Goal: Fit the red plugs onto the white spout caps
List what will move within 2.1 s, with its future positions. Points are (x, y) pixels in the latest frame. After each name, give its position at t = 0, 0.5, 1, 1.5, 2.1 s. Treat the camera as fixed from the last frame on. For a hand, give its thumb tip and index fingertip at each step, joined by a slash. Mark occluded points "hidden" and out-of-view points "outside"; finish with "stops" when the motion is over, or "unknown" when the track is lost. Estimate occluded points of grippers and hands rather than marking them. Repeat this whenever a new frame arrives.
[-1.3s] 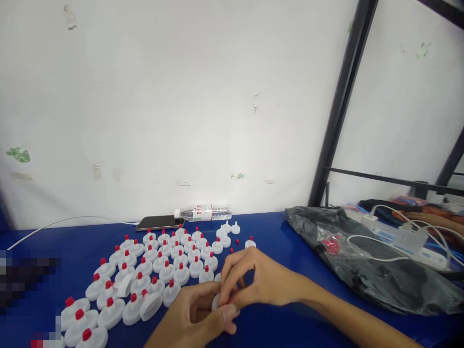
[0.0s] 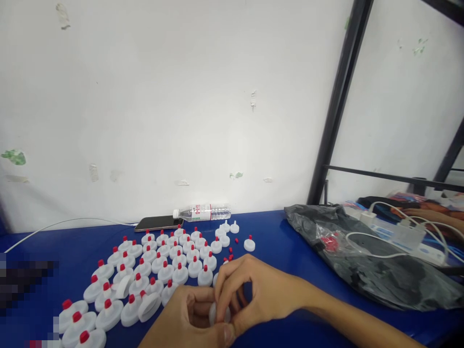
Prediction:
white spout cap with red plug: (219, 313) (229, 303) (241, 251) (240, 255) hidden
white spout cap without plug: (235, 228) (235, 228) (235, 228) (233, 229) (221, 274)
left hand: (245, 336)/(239, 334) (228, 290)/(235, 301) (218, 283)/(231, 302) (218, 284)/(230, 305) (225, 284)/(221, 265)
right hand: outside/(215, 331) (228, 305)/(221, 291) (238, 244)/(237, 245) (239, 230)/(230, 225) (234, 263)/(214, 263)

